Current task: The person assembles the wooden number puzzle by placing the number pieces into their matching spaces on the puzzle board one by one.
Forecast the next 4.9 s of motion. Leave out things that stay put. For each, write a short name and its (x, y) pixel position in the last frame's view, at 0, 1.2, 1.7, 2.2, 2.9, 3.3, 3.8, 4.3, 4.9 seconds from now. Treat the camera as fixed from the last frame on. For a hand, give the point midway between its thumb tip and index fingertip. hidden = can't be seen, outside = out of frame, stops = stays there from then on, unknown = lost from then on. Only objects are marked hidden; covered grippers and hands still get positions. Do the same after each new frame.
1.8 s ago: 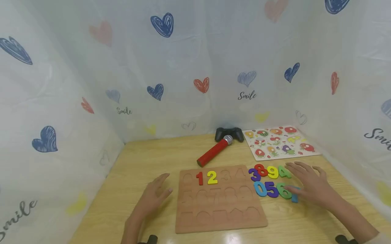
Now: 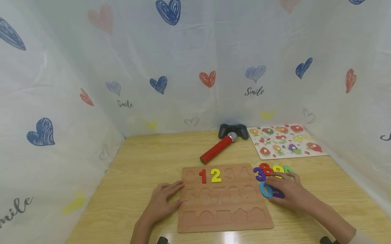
light blue number 0 piece: (266, 190) (266, 184) (259, 180) (250, 178) (239, 177) (233, 176) (228, 175) (223, 174) (215, 175)
right hand: (266, 192) (266, 188) (257, 184) (248, 182) (238, 181) (232, 180) (226, 178) (222, 178) (215, 178)

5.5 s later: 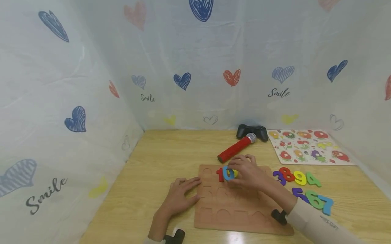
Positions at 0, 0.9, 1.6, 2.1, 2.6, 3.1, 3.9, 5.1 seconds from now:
light blue number 0 piece: (228, 174) (222, 174) (216, 173) (214, 175) (211, 174) stops
right hand: (227, 178) (220, 178) (216, 180) (212, 180) (208, 178) (206, 178) (205, 178) (220, 182)

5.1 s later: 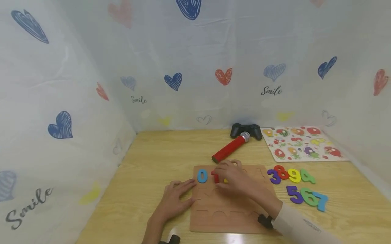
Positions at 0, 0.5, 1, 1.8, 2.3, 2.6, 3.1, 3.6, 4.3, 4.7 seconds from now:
right hand: (214, 183) (228, 186) (244, 190) (263, 194) (271, 194) (274, 191) (277, 185) (276, 181) (272, 180) (273, 180)

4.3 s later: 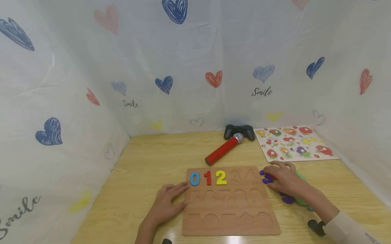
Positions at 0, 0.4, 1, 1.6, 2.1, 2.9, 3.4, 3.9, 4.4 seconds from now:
purple number 3 piece: (266, 177) (267, 177) (265, 177) (261, 177) (256, 178) (247, 176) (243, 177) (240, 177) (238, 177)
right hand: (264, 181) (264, 180) (263, 181) (259, 181) (254, 182) (245, 181) (241, 181) (238, 181) (236, 181)

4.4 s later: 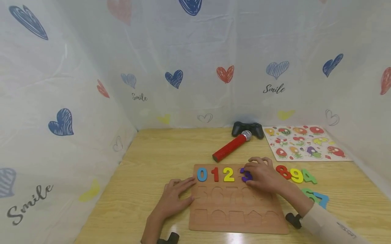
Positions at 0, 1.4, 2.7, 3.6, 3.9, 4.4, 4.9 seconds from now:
right hand: (244, 179) (244, 179) (279, 183) (292, 183) (295, 183) (301, 182) (304, 180)

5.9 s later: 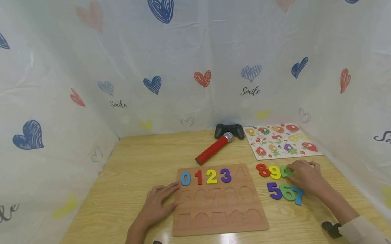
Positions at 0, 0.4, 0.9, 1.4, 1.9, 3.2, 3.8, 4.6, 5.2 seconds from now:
green number 4 piece: (287, 171) (285, 169) (279, 169) (274, 170) (268, 171) (256, 171) (249, 172) (245, 172) (241, 172)
right hand: (288, 176) (286, 174) (281, 173) (274, 175) (269, 176) (257, 175) (250, 176) (245, 176) (241, 175)

